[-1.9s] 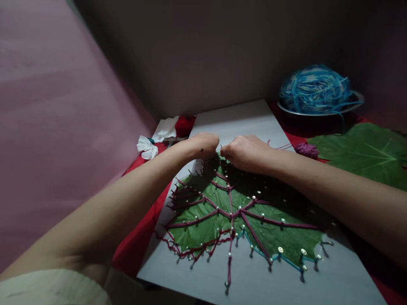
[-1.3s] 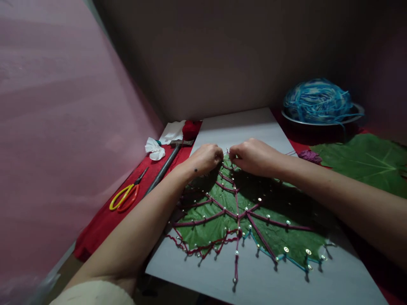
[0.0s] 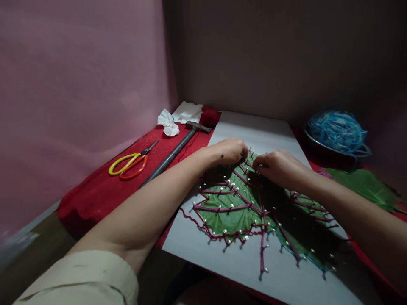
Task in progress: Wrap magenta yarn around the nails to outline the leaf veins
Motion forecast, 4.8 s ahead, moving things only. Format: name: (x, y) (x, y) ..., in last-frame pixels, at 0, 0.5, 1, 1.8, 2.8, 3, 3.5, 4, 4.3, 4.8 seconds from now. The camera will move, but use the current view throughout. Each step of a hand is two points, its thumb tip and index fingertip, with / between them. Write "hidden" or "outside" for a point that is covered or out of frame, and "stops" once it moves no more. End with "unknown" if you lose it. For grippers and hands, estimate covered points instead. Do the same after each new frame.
magenta yarn strand: (252, 165) (255, 160) (251, 165) (252, 161) (243, 153) (251, 161) (250, 165) (250, 167) (254, 168) (261, 169)
right hand: (260, 167)/(253, 171) (260, 162)/(255, 166) (259, 167)/(253, 169) (258, 162)/(252, 165) (248, 153)/(246, 157) (254, 163)/(252, 166) (257, 168)/(252, 167) (259, 170)/(254, 173) (262, 171)/(254, 172) (269, 171)/(261, 174)

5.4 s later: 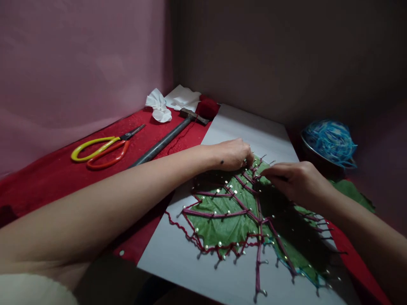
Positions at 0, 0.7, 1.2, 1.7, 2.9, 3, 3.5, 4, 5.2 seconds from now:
magenta yarn strand: (259, 175) (261, 174) (262, 171) (261, 172) (261, 163) (261, 162) (260, 165) (257, 167) (257, 164)
left hand: (243, 164)/(250, 170) (241, 166)/(254, 172) (241, 165)/(251, 167) (241, 165)/(248, 172) (244, 160)/(248, 168) (247, 160)/(246, 167) (251, 163)/(245, 168) (253, 162)/(251, 167) (248, 161)/(243, 165)

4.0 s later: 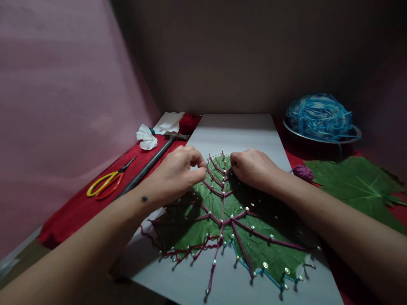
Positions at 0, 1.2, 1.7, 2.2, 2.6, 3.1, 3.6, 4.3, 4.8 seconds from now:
left hand: (202, 170)/(203, 174) (212, 167)/(210, 172) unknown

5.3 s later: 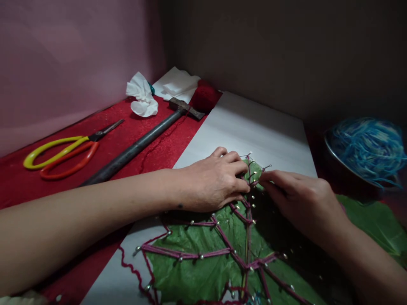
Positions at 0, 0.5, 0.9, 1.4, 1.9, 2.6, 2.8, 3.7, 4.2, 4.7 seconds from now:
magenta yarn strand: (258, 180) (249, 188) (251, 192) (251, 191) (258, 176) (255, 182) (255, 184) (268, 183) (268, 175) (263, 170)
left hand: (245, 198)/(245, 194) (238, 192)/(242, 194) (241, 190)/(247, 191) (237, 195)/(236, 196) (236, 194)/(238, 194) (236, 190)/(239, 193) (234, 191)/(242, 192) (241, 190)/(248, 186) (246, 192)/(252, 185) (242, 191)/(253, 184)
right hand: (263, 182)/(261, 184) (258, 189)/(258, 194) (268, 197)/(254, 200) (266, 202)/(257, 202) (263, 173)/(261, 178) (272, 191)/(257, 185) (270, 193)/(257, 189) (273, 184)/(271, 189) (275, 174)/(270, 179) (273, 171)/(266, 175)

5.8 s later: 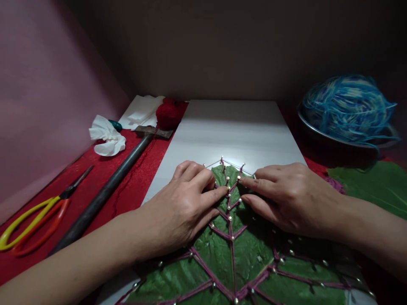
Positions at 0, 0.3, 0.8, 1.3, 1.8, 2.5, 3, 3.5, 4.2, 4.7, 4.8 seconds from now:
magenta yarn strand: (240, 182) (234, 186) (243, 184) (251, 173) (236, 159) (243, 170) (244, 174) (249, 169) (239, 169) (243, 171) (242, 171)
left hand: (219, 208)/(231, 193) (219, 209)/(229, 193) (225, 210)/(232, 186) (243, 209)/(237, 187) (243, 210)/(236, 188) (243, 210)/(237, 187) (241, 211)/(238, 187) (241, 210)/(239, 188) (239, 203)/(237, 184) stops
right hand: (246, 196)/(249, 195) (240, 196)/(245, 198) (254, 190)/(248, 195) (258, 170)/(255, 178) (241, 158)/(241, 165) (256, 177)/(250, 181) (256, 180)/(253, 185) (255, 166)/(250, 171) (247, 167)/(245, 174) (256, 179)/(248, 177) (254, 180)/(249, 179)

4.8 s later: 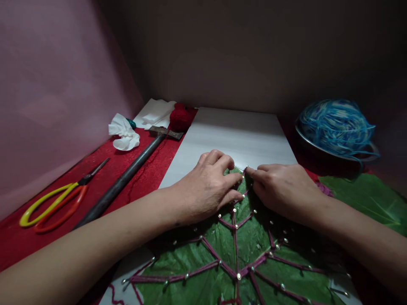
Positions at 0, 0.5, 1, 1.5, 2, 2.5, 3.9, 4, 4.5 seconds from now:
magenta yarn strand: (245, 172) (248, 178) (246, 182) (240, 186) (241, 169) (244, 179) (244, 180) (244, 182) (244, 184)
left hand: (242, 196)/(241, 180) (242, 195)/(244, 178) (242, 197)/(246, 174) (229, 187)/(239, 175) (226, 180)/(237, 170) (231, 185)/(241, 178) (226, 179)/(234, 172) stops
right hand: (256, 180)/(251, 180) (259, 186)/(252, 188) (254, 186)/(249, 188) (249, 190)/(245, 193) (244, 170)/(242, 173) (257, 184)/(245, 184) (256, 187)/(243, 183) (255, 187)/(244, 183) (257, 189)/(244, 189)

